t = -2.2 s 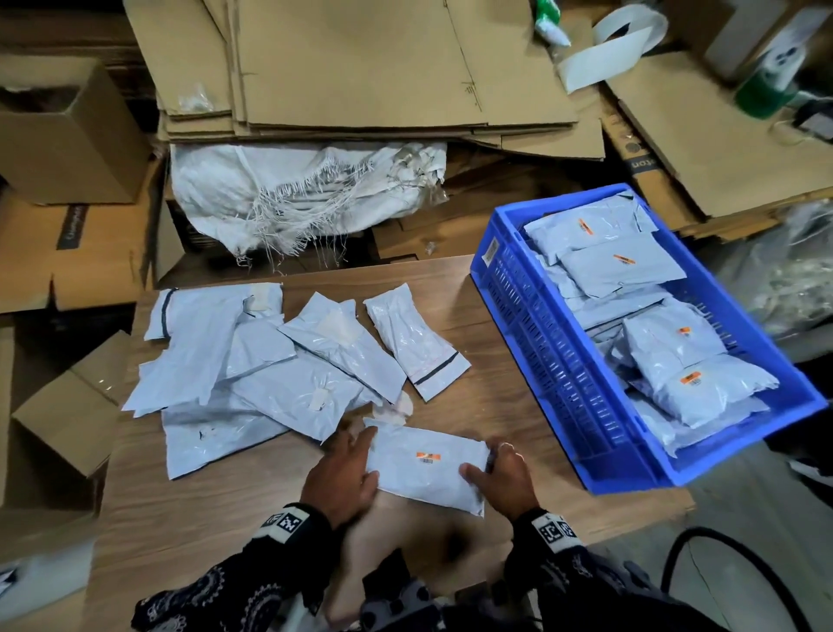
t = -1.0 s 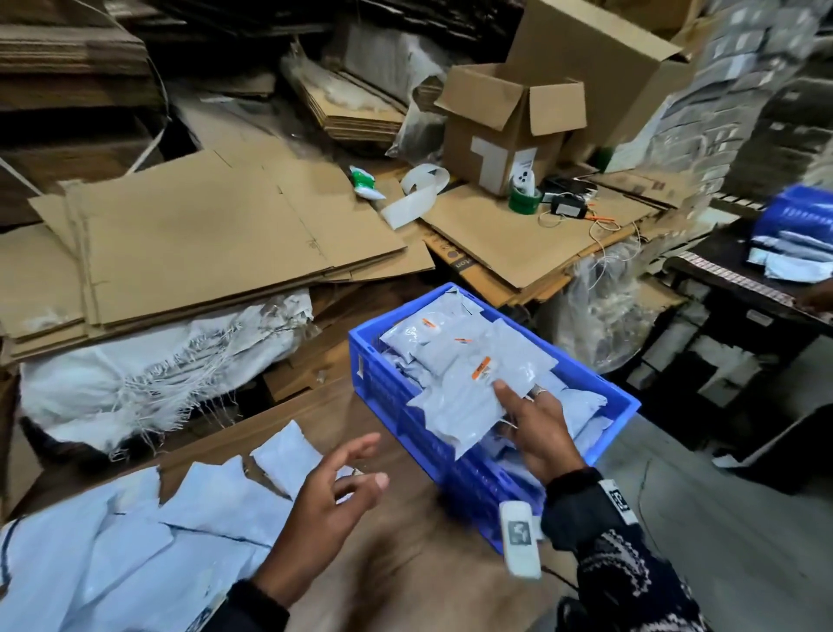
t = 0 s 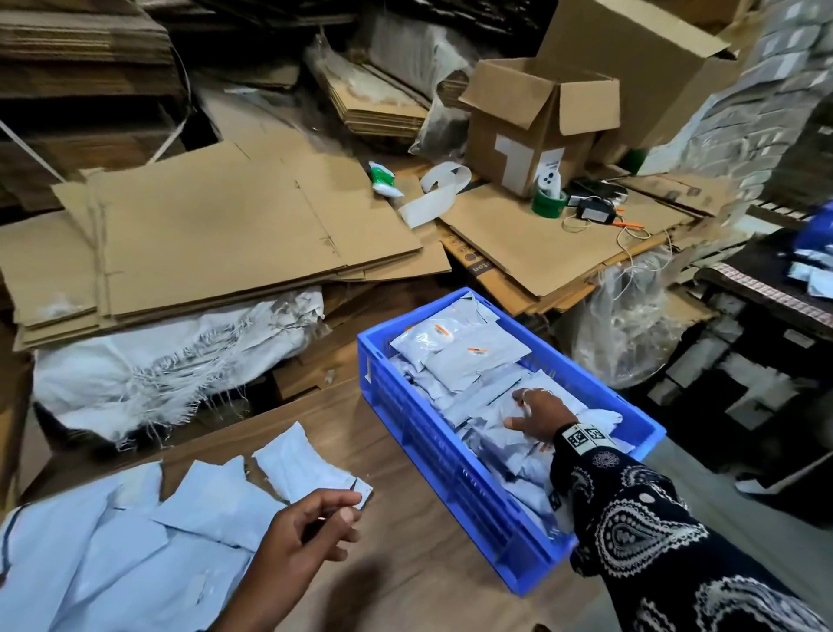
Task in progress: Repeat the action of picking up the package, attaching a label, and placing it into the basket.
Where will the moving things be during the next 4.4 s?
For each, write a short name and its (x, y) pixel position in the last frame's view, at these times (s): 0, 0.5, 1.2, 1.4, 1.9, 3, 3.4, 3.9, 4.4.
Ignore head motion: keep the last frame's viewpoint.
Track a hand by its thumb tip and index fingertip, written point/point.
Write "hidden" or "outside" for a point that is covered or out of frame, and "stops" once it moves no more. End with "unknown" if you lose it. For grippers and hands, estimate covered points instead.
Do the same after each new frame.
white plastic mailer package: (307, 472) (307, 472) (307, 472) (288, 483) (334, 559) (320, 629) outside outside outside
left hand: (346, 518)/(358, 507) (227, 558)/(236, 545) outside outside (268, 588)/(264, 545) outside/(294, 631) outside/(287, 611) outside outside
right hand: (503, 420)/(516, 396) (445, 395)/(453, 374) (340, 512)/(359, 499) (337, 494)/(344, 497) (413, 518)/(414, 521) (374, 620)/(361, 592) outside/(339, 586) outside/(322, 613) outside

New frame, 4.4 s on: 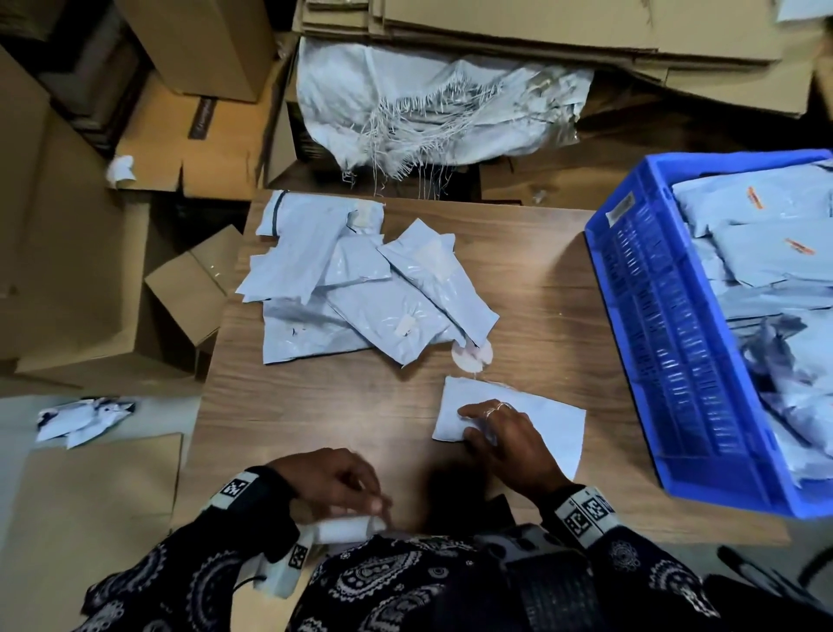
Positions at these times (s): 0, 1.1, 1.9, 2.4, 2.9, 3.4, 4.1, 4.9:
white plastic mailer package: (513, 422) (530, 445) stops
white label backing strip: (344, 529) (399, 487) (435, 479) (432, 469) (428, 470) (430, 470) (428, 448) (430, 455)
small orange and white label: hidden (425, 407) (466, 402) (446, 388) (450, 389) (452, 389) (453, 406) (453, 411)
small orange and white label: hidden (407, 409) (432, 398) hidden hidden hidden hidden hidden
left hand: (384, 506)/(378, 503) (427, 462)/(432, 403) (442, 412)/(446, 392) (442, 396)/(450, 376) (445, 398)/(453, 366) (448, 398)/(447, 363) (445, 402)/(456, 370) (448, 411)/(458, 373)
right hand: (468, 431)/(461, 413) (435, 436)/(433, 441) (460, 412)/(464, 393) (464, 403)/(464, 392) (464, 399)/(468, 394) (468, 398)/(468, 387) (459, 410)/(457, 406) (458, 417)/(455, 414)

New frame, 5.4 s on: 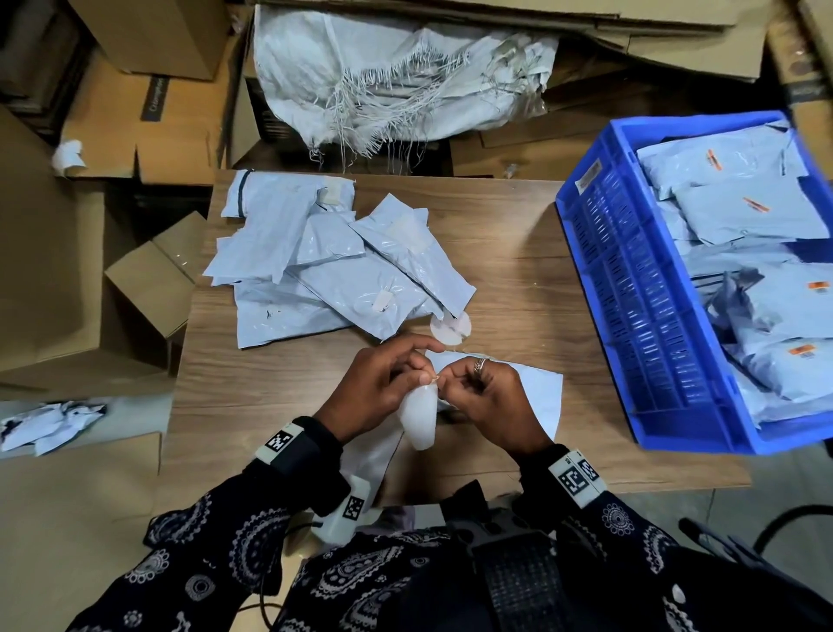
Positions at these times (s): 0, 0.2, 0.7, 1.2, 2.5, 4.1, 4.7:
white plastic mailer package: (505, 387) (505, 387) (505, 387) (500, 375) (488, 374) hidden hidden
white label backing strip: (415, 418) (419, 410) (370, 432) (394, 442) stops
small orange and white label: (436, 378) (458, 374) (508, 365) (472, 376) (468, 381) hidden hidden
left hand: (426, 375)/(439, 350) (418, 370)/(434, 354) (360, 360)/(384, 348) (390, 370)/(391, 356) (431, 406)/(435, 406) unknown
right hand: (441, 381)/(440, 386) (455, 375)/(451, 379) (514, 370)/(506, 367) (476, 373)/(480, 364) (479, 382)/(483, 361) unknown

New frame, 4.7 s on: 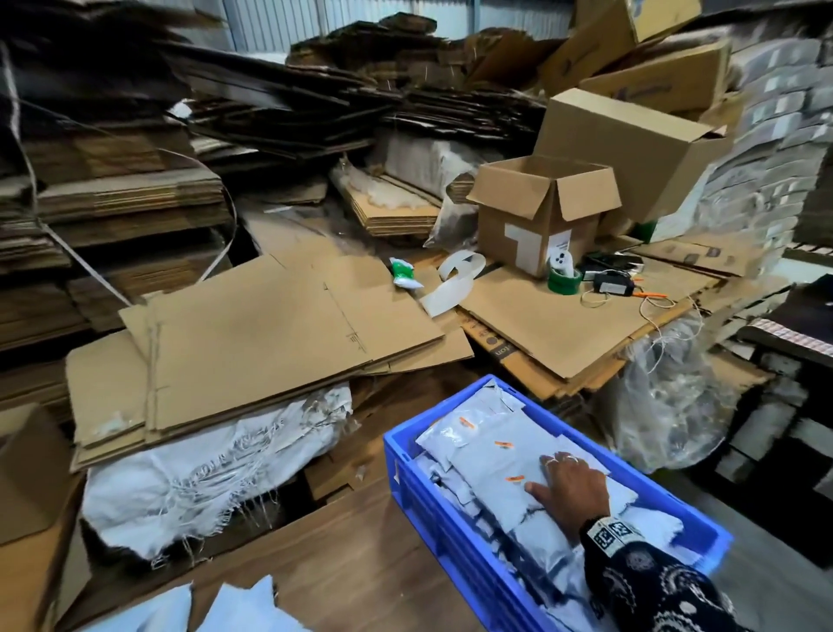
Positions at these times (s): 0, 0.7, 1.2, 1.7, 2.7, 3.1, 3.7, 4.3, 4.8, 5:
white plastic mailer package: (247, 612) (247, 612) outside (246, 631) outside outside stops

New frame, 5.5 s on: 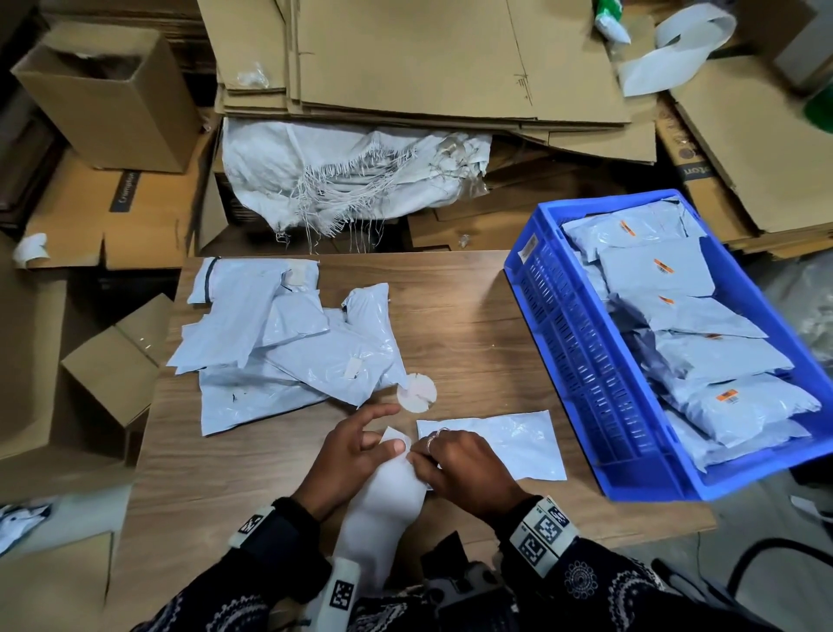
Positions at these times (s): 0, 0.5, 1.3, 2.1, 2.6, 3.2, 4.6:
white label backing strip: (384, 504) (388, 510) (402, 491) (404, 498) (420, 463) (421, 457) (430, 449)
left hand: (403, 442)/(402, 408) (404, 446)/(406, 418) (400, 464)/(429, 414) (419, 442)/(412, 380) (429, 436)/(447, 377) (434, 432)/(439, 365) (436, 435)/(436, 366)
right hand: (413, 456)/(424, 468) (419, 462)/(419, 455) (423, 471)/(423, 475) (447, 436)/(441, 424) (448, 446)/(448, 446) (467, 445)/(466, 447) (475, 417)/(473, 424)

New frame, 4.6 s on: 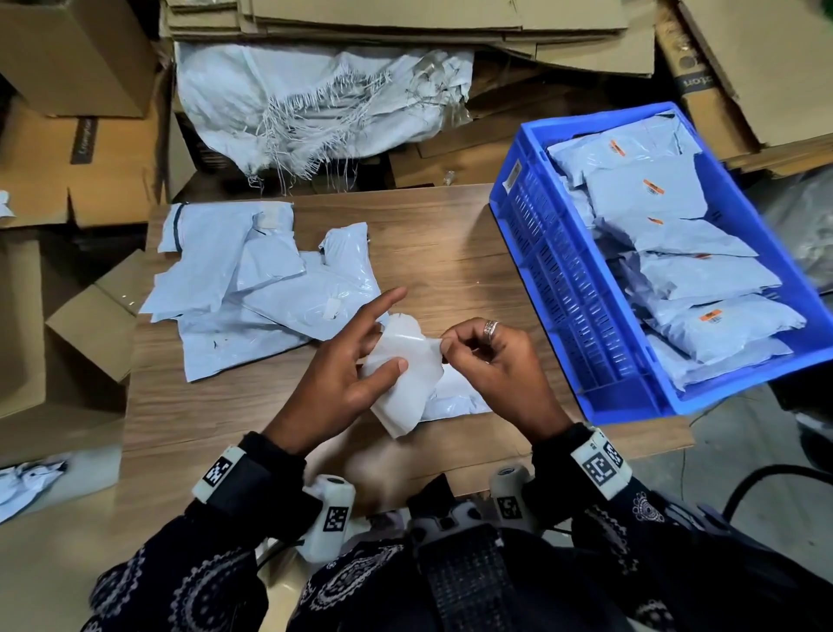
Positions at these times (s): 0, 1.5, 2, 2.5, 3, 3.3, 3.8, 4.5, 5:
white plastic mailer package: (465, 388) (471, 376) (472, 377) (470, 371) (512, 223) (617, 184) (732, 198) (714, 184) (677, 212)
white label backing strip: (405, 378) (237, 423) stops
small orange and white label: hidden (450, 379) (453, 375) (456, 370) (478, 232) (581, 184) (683, 201) (666, 194) (627, 221)
left hand: (407, 361)/(403, 292) (417, 429)/(427, 401) (417, 429)/(429, 400) (426, 400)/(429, 392) (448, 286)/(450, 281) (531, 269)/(535, 242) (548, 287)/(551, 270) (567, 296)/(568, 281) (554, 311)/(557, 297)
right hand: (448, 344)/(446, 351) (452, 380)/(457, 368) (444, 382)/(464, 357) (485, 356)/(488, 345) (541, 253)/(529, 272) (611, 202)/(607, 201) (697, 216)/(694, 217) (682, 204)/(694, 222) (624, 231)/(628, 199)

